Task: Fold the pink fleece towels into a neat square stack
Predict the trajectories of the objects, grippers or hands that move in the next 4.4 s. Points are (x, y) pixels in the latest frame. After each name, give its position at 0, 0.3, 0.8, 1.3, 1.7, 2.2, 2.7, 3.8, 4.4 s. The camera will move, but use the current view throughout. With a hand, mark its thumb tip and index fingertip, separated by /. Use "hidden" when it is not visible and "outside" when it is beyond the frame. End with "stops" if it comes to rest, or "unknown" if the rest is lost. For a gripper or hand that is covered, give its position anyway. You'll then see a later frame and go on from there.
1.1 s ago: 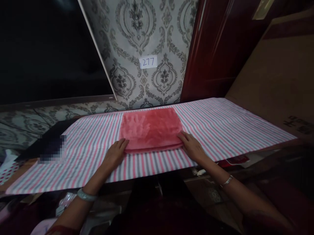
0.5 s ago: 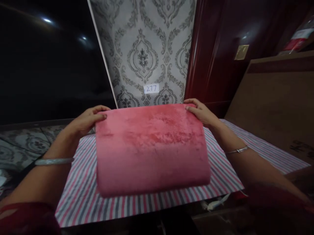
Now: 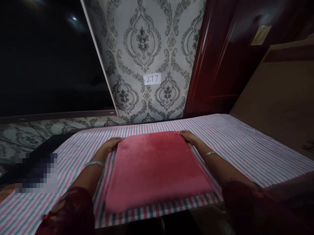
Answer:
pink fleece towel: (155, 167) (155, 166) (155, 166) (155, 166) (155, 166) (155, 166) (155, 166) (153, 164) (148, 164)
left hand: (127, 138)/(125, 141) (146, 142)/(142, 135) (151, 150)/(148, 140) (150, 148)/(146, 137) (152, 181)/(149, 162) (152, 180)/(149, 162) (122, 155)/(118, 151) (124, 149)/(116, 139) (137, 133)/(135, 127)
right hand: (178, 132)/(177, 134) (159, 138)/(159, 130) (157, 145)/(158, 137) (159, 143)/(160, 133) (165, 176)/(163, 159) (165, 175)/(163, 160) (187, 148)/(185, 145) (181, 141)/(183, 133) (174, 154)/(177, 139)

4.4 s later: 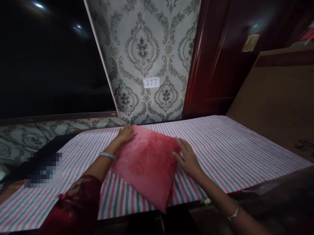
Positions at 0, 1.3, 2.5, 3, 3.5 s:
left hand: (138, 133)/(136, 128) (144, 157)/(141, 144) (148, 136)/(145, 131) (140, 146)/(138, 137) (138, 162)/(135, 150)
right hand: (172, 152)/(174, 139) (146, 183)/(147, 163) (160, 149)/(163, 140) (153, 155)/(154, 142) (144, 173)/(143, 159)

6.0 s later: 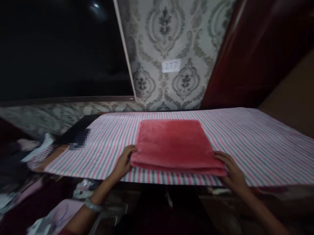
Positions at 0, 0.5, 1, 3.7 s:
pink fleece towel: (174, 144) (176, 149) (176, 147) (158, 140)
left hand: (136, 158)/(137, 151) (139, 146)/(135, 140) (142, 145)/(139, 131) (117, 153)/(115, 156)
right hand: (216, 168)/(212, 157) (213, 149)/(208, 144) (202, 139)/(203, 134) (197, 157)/(193, 152)

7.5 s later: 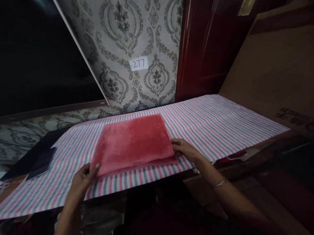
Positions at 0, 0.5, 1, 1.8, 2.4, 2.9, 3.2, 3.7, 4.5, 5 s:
left hand: (100, 163)/(98, 167) (93, 171)/(92, 171) (94, 171)/(94, 171) (97, 175)/(97, 163) (92, 150)/(93, 148) (120, 121)/(116, 110) (127, 130)/(126, 122) (109, 145)/(104, 148) (105, 144)/(104, 148) (104, 145)/(104, 149)
right hand: (169, 148)/(168, 146) (172, 144)/(172, 146) (173, 150)/(172, 148) (173, 156)/(166, 142) (167, 132)/(167, 129) (155, 103)/(156, 106) (166, 118)/(166, 120) (167, 137)/(166, 138) (162, 136)/(161, 135) (161, 137)/(160, 137)

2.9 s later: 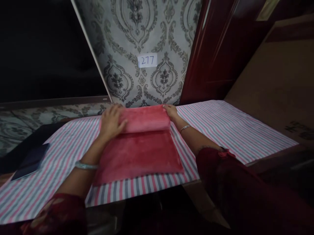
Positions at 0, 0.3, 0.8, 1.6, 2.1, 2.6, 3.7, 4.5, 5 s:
left hand: (124, 120)/(120, 108) (129, 130)/(129, 121) (109, 146)/(104, 148) (104, 143)/(103, 147) (104, 145)/(103, 149) (104, 142)/(103, 145) (110, 129)/(106, 129) (107, 127)/(105, 130) (108, 151)/(104, 155)
right hand: (162, 103)/(162, 107) (172, 121)/(172, 122) (173, 142)/(172, 142) (168, 139)/(166, 138) (165, 141)/(164, 140) (167, 137)/(165, 136) (160, 125)/(160, 124) (165, 120)/(165, 122) (168, 142)/(166, 135)

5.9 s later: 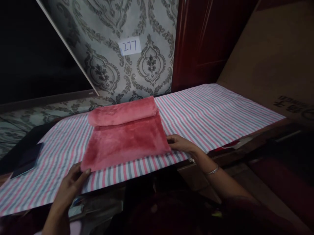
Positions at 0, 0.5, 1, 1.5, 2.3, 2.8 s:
right hand: (163, 148)/(160, 147) (164, 144)/(161, 142) (166, 145)/(165, 144) (168, 141)/(168, 145) (165, 147)/(162, 139) (164, 137)/(164, 140)

